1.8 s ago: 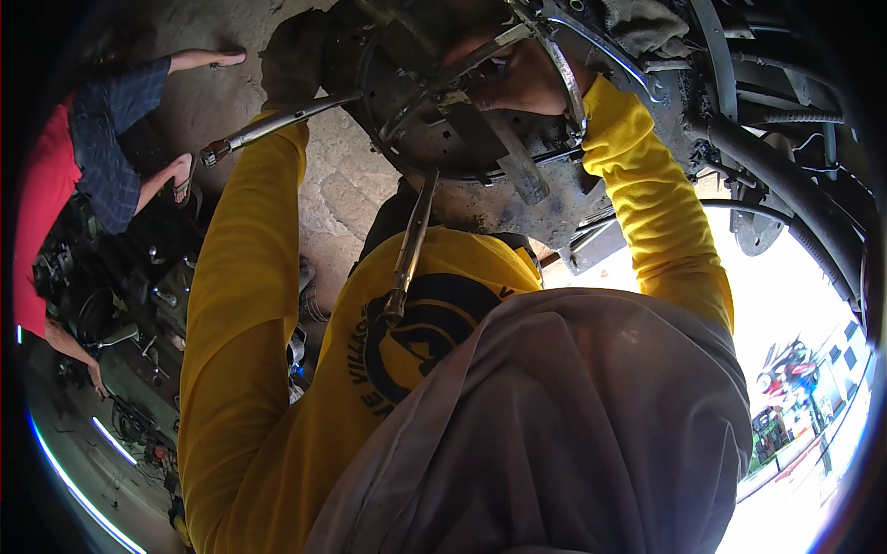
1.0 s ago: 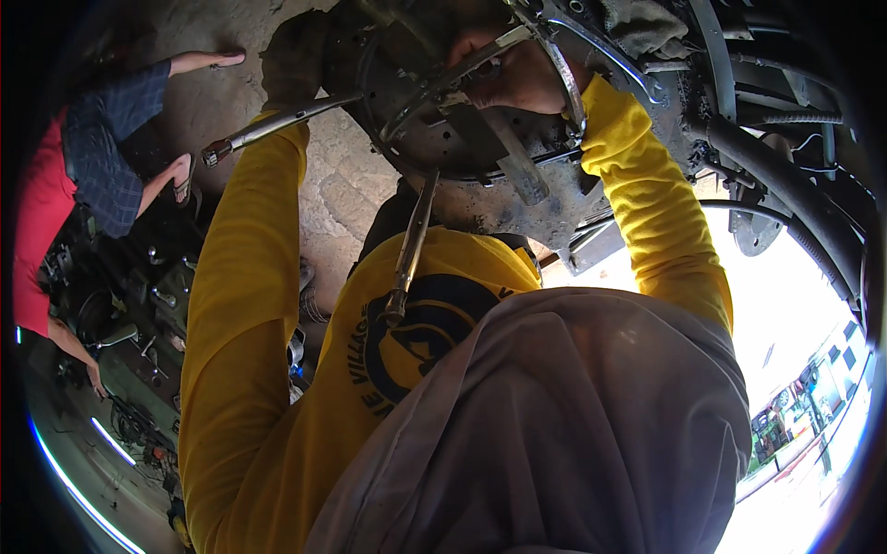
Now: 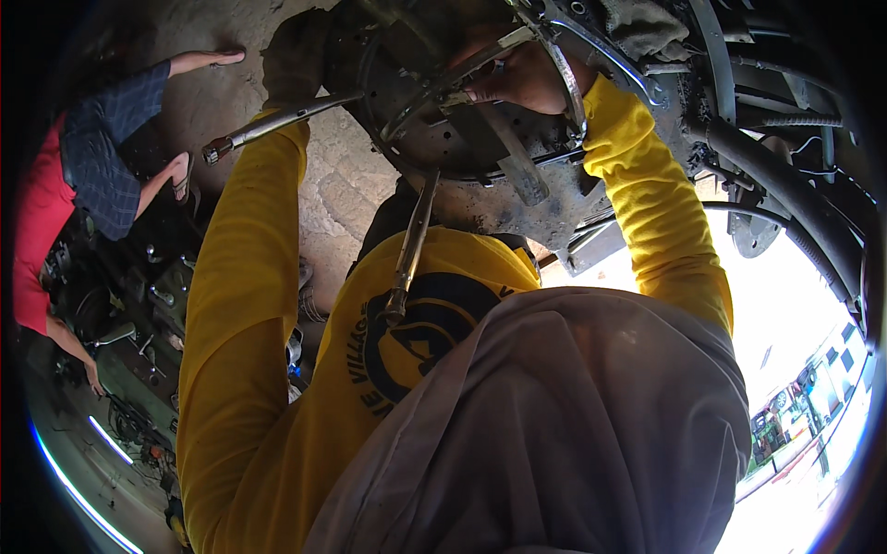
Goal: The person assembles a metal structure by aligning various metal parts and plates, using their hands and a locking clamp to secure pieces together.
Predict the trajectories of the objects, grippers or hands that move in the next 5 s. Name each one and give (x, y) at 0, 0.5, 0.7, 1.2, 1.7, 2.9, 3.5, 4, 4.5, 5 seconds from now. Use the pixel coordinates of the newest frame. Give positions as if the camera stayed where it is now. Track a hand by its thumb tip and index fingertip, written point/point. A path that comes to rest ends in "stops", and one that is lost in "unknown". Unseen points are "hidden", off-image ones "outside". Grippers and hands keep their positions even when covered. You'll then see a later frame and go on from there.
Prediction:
silver open-end wrench: (595, 39) (595, 39) (595, 39) (595, 39) (595, 39) (542, 44) (525, 34) (592, 90) (595, 51) (617, 53)
right hand: (460, 99)/(445, 76) (462, 97)/(441, 77) (462, 95)/(445, 75) (462, 96)/(440, 67) (478, 74)/(462, 49) (554, 38)/(548, 34) (542, 23)/(534, 15) (601, 92)/(596, 77) (575, 44)/(569, 19) (461, 64)/(439, 49)

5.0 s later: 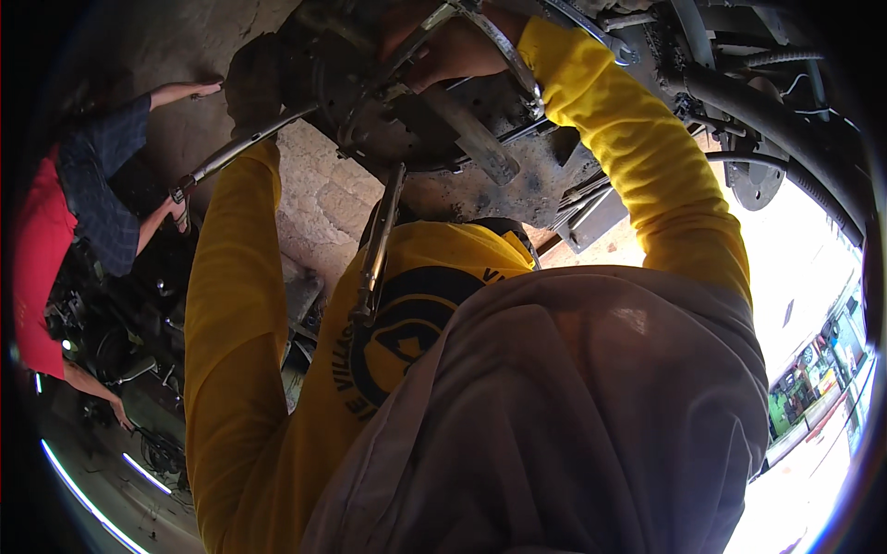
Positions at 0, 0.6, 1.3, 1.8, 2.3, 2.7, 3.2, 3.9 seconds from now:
right hand: (407, 55)/(385, 45) (419, 62)/(396, 52) stops

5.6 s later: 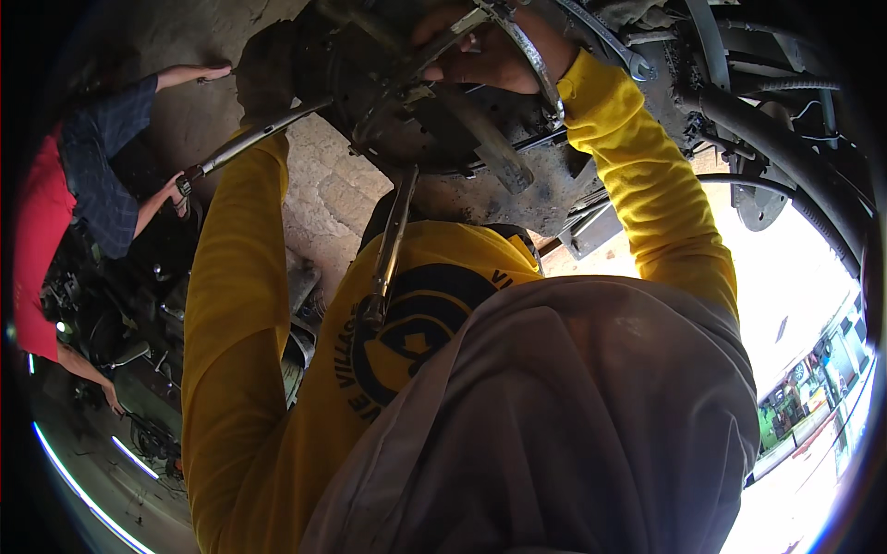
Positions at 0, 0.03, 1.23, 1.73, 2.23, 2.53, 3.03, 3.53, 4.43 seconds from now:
right hand: (452, 57)/(425, 3) (450, 58)/(422, 6) (440, 78)/(409, 41) (432, 78)/(404, 49) (432, 83)/(409, 58) (422, 83)/(406, 61) (423, 99)/(406, 71) (431, 94)/(414, 71) (429, 90)/(415, 72)

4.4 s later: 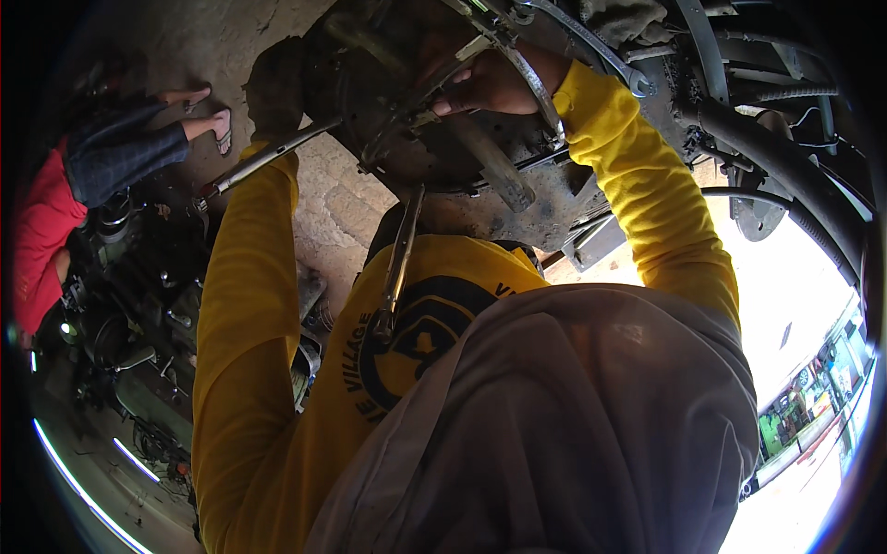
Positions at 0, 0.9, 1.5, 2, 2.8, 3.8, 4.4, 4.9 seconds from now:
silver open-end wrench: (583, 32) (576, 26) (519, 54) (478, 34) (526, 76) (496, 47) (524, 52) (460, 33)
right hand: (434, 110)/(420, 93) (576, 21)/outside (528, 48)/(512, 43) (496, 19)/(477, 13) (549, 77)/(522, 66) (495, 39)/(486, 32) (533, 49)/(525, 48) (476, 13)/(466, 6)

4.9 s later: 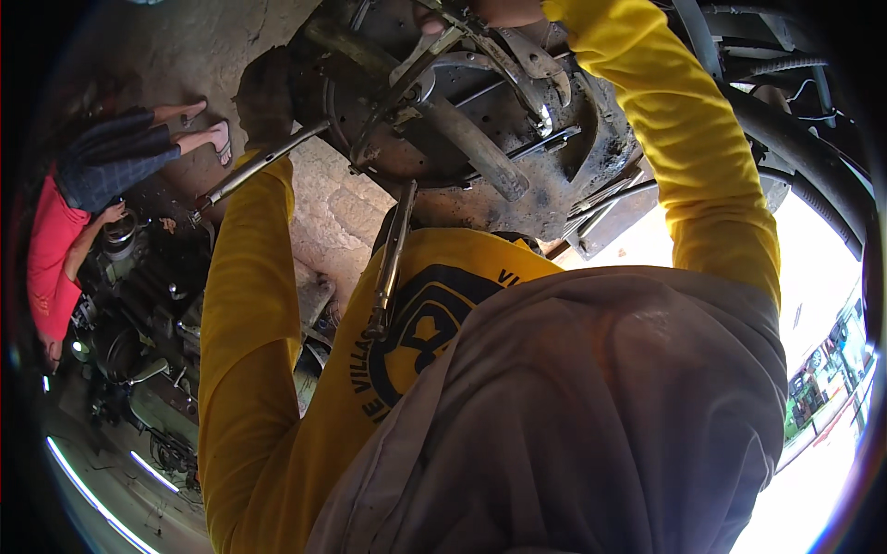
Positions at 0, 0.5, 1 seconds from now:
silver open-end wrench: (441, 28) (500, 81) (506, 46)
right hand: (455, 7)/(446, 1) (506, 78)/(506, 74) (539, 36)/(543, 26)

